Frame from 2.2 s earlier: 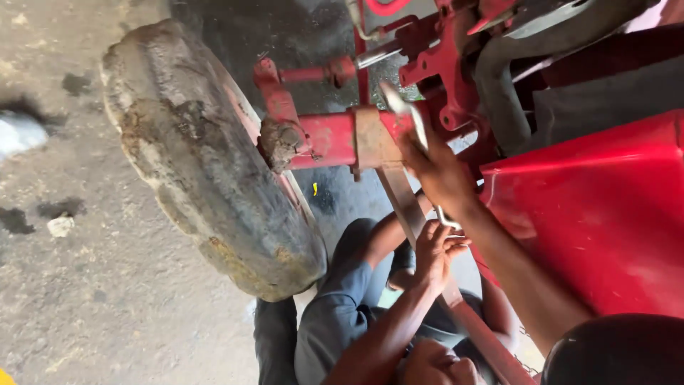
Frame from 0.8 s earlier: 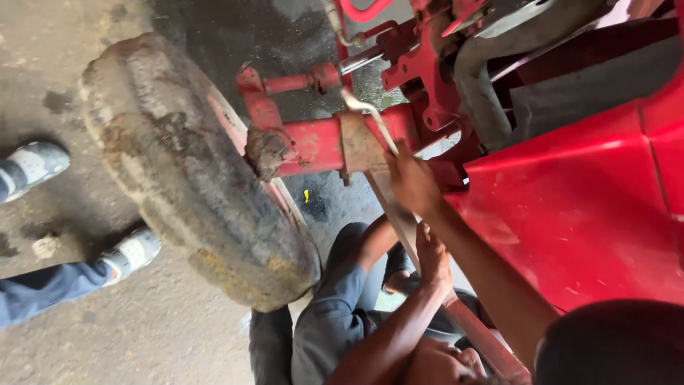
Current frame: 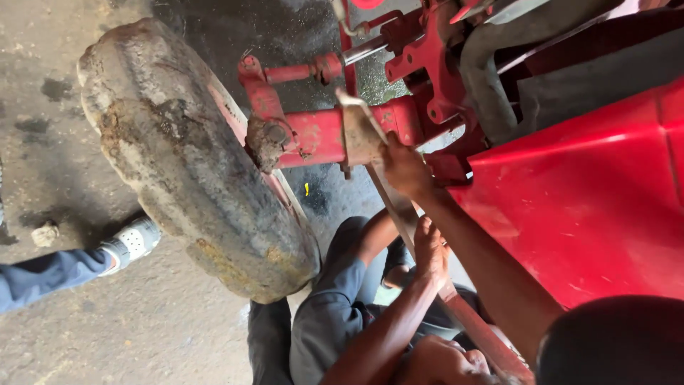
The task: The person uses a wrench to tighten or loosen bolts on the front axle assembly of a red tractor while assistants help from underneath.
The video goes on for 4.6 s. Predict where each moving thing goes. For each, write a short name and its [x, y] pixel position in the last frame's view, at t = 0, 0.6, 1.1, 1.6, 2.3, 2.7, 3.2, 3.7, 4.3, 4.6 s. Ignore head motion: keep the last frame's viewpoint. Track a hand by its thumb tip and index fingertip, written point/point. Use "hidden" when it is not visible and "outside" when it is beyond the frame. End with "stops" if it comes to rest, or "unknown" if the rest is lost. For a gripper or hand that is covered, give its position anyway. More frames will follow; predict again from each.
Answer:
silver offset ring wrench: [392, 154] [422, 190] [438, 214] [392, 150] [392, 157] [458, 242] [401, 165] [464, 235] [402, 149] [497, 193]
left hand: [439, 219]/[441, 215] [437, 221]/[444, 217] [435, 224]/[442, 216] [435, 222]/[436, 218] [438, 231]/[439, 219] [432, 227]/[451, 224] [439, 234]/[444, 229] [444, 241]/[449, 236] [452, 237]/[454, 237] [403, 202]/[405, 200]
right hand: [387, 150]/[391, 141] [420, 194]/[426, 170] [438, 214]/[433, 184] [381, 145]/[387, 142] [380, 152]/[385, 148] [437, 227]/[432, 217] [391, 168]/[392, 164] [449, 234]/[441, 223] [397, 155]/[399, 151] [411, 148]/[415, 147]

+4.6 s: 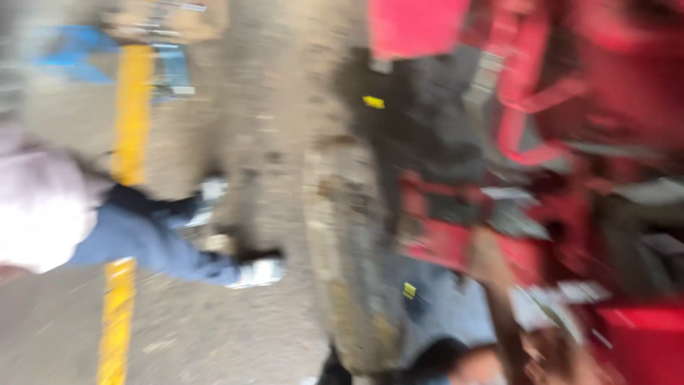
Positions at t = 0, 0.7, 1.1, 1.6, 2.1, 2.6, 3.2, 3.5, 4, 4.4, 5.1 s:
silver offset ring wrench: [556, 321] [483, 260] [511, 291] [494, 327] [470, 249] [503, 314] [512, 298] [472, 242] [539, 327] outside [516, 275]
left hand: [460, 294]/[462, 294] [489, 326]/[491, 326] [501, 338]/[504, 336] [506, 345]/[515, 337] [507, 329]/[505, 317] [498, 335]/[504, 332] [497, 328]/[503, 322] [496, 320]/[502, 317] [497, 328]/[496, 325] [495, 332]/[506, 340] [500, 328]/[499, 321]
right hand: [479, 252]/[482, 253] [476, 255]/[476, 260] [497, 293]/[494, 293] [502, 318]/[499, 298] [465, 238]/[466, 230] [499, 299]/[504, 284] [509, 299]/[507, 285] [468, 251]/[474, 243] [532, 314]/[533, 300] [541, 357]/[543, 336] [509, 282]/[509, 277]

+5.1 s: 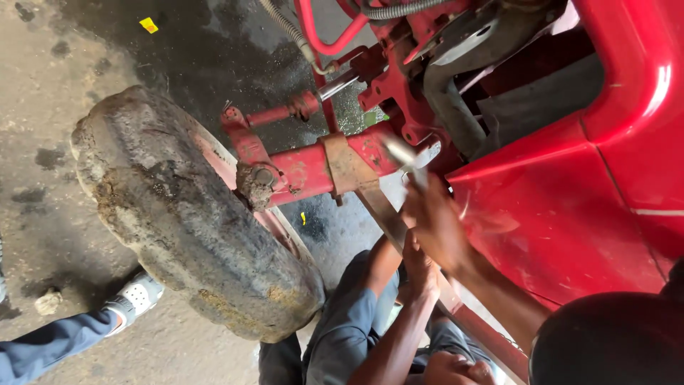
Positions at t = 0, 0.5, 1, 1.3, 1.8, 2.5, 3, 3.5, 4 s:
silver offset ring wrench: [420, 180] [395, 190] [389, 191] [473, 254] [365, 180] [461, 288] [368, 170] [464, 249] [380, 168]
left hand: [426, 232]/[424, 224] [443, 239]/[435, 229] [434, 244]/[427, 228] [428, 236]/[437, 230] [431, 242]/[432, 232] [429, 232]/[439, 229] [425, 229]/[425, 220] [427, 234]/[432, 229] [430, 228]/[433, 221]
right hand: [414, 197]/[413, 190] [396, 200]/[394, 196] [386, 203]/[388, 188] [449, 242]/[443, 232] [358, 184]/[359, 174] [451, 268]/[447, 253] [359, 165]/[366, 161] [453, 248]/[449, 229] [377, 180]/[379, 174]

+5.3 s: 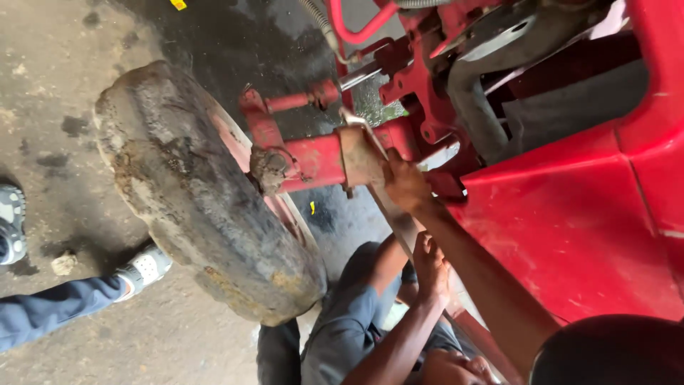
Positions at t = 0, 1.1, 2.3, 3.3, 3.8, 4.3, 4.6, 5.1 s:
silver offset ring wrench: [389, 163] [389, 166] [434, 193] [378, 162] [478, 303] [393, 160] [455, 234] [392, 166]
right hand: [384, 162]/[389, 158] [383, 173]/[389, 166] [428, 207]/[421, 186] [374, 170]/[378, 157] [457, 277]/[454, 263] [385, 161]/[389, 156] [446, 239]/[440, 218] [393, 177]/[396, 163]

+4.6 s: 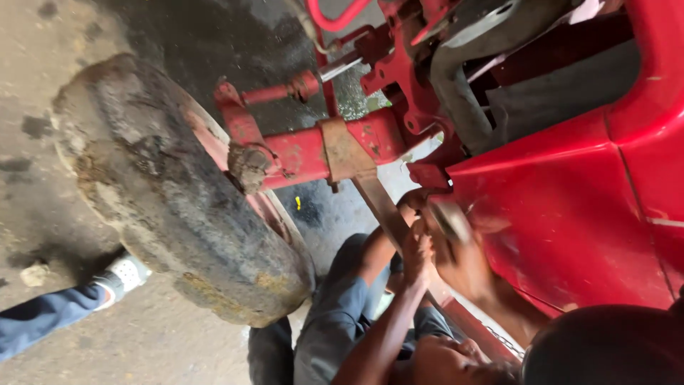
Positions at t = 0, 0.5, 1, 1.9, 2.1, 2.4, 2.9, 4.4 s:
silver offset ring wrench: [445, 222] [379, 157] [465, 236] [401, 233] [410, 206] [398, 162] [438, 179] [484, 278]
left hand: [427, 234]/[425, 217] [421, 225]/[429, 217] [441, 225]/[441, 221] [425, 219]/[416, 213] [436, 220]/[433, 210] [436, 222]/[435, 215] [429, 221]/[434, 221] [432, 228]/[443, 232]
right hand: [435, 228]/[428, 207] [380, 169]/[383, 155] [446, 231]/[439, 216] [406, 234]/[400, 213] [414, 212]/[409, 204] [398, 171]/[398, 160] [439, 194]/[421, 180] [458, 261]/[450, 250]

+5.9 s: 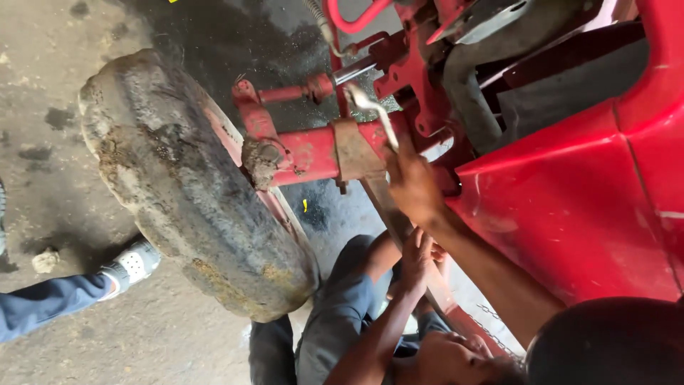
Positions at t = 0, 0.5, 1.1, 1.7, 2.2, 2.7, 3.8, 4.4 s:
silver offset ring wrench: [395, 148] [504, 252] [388, 148] [326, 244] outside outside outside outside
left hand: [430, 232]/[435, 233] [431, 234]/[444, 236] [431, 228]/[440, 226] [381, 249]/[382, 233] [280, 311]/[305, 289] outside outside outside
right hand: [388, 154]/[393, 148] [479, 240]/[475, 232] [384, 154]/[388, 144] [323, 244]/[327, 243] outside outside outside outside

